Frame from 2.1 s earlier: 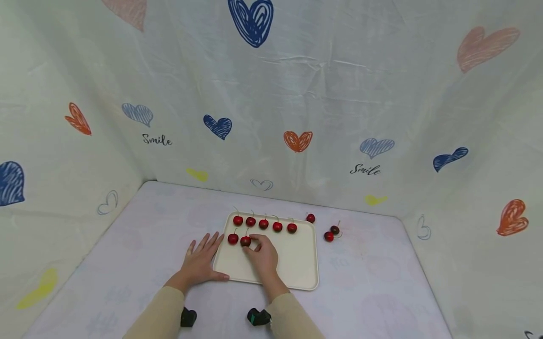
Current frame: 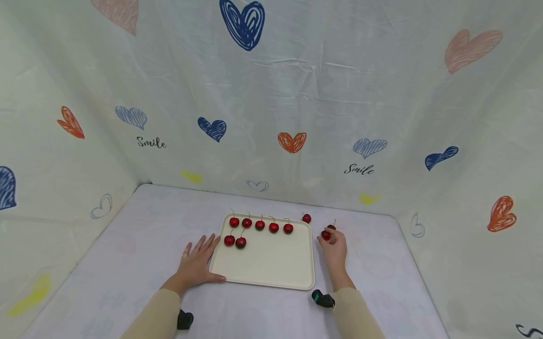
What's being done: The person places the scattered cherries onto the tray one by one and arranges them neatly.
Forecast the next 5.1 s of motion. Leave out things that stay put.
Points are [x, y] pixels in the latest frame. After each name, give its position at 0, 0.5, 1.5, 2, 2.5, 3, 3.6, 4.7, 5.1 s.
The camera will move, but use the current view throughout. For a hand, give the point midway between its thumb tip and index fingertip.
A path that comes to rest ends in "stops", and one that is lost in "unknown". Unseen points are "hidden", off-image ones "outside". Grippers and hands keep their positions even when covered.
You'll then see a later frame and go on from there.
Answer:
red cherry: [326, 234] [324, 235] [313, 236] [297, 238] [278, 240] [261, 243] [255, 242] stops
right hand: [321, 235] [321, 235] [310, 235] [293, 238] [274, 241] [257, 245] [251, 244] stops

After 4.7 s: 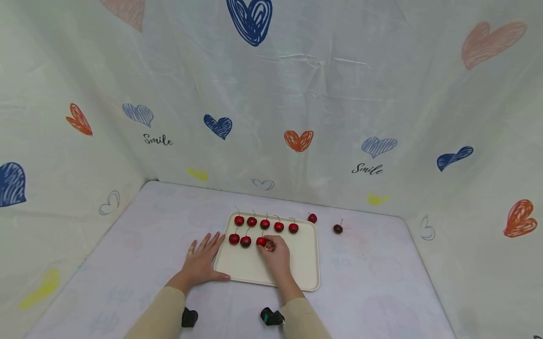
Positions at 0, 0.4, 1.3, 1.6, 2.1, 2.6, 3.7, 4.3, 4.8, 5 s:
right hand: [257, 244] [256, 244] [256, 244] [257, 244] [257, 244] [273, 241] [332, 236] stops

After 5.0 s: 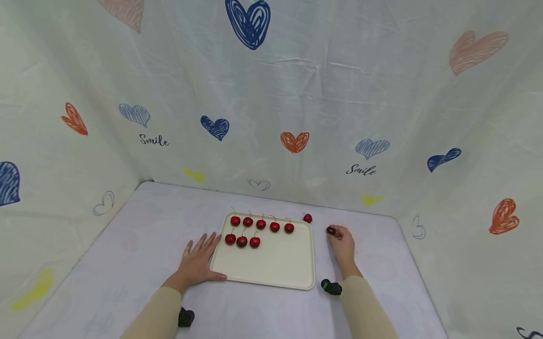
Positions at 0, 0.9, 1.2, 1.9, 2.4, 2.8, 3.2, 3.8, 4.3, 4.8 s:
dark red cherry: [331, 230] [324, 240] [316, 240] [295, 244] [281, 245] [275, 244] stops
right hand: [328, 233] [323, 242] [314, 243] [290, 246] [278, 247] [271, 245] [269, 247] stops

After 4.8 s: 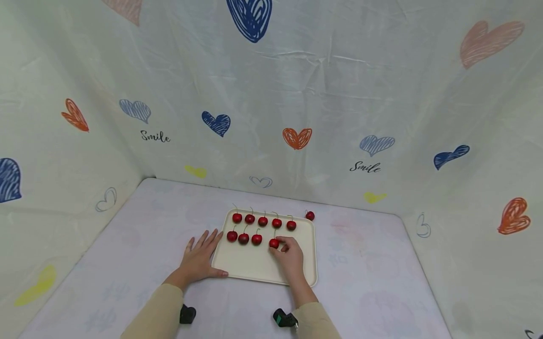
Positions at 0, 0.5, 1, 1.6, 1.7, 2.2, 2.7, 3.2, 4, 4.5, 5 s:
red cherry: [310, 216] [310, 216] [310, 216] [310, 216] [310, 216] [310, 216] [310, 215] [310, 216] [312, 215] [315, 219] [312, 226]
right hand: [269, 245] [269, 246] [269, 246] [286, 239] [292, 237] [309, 223] [310, 217] [309, 216] [312, 214] [314, 219] [310, 228]

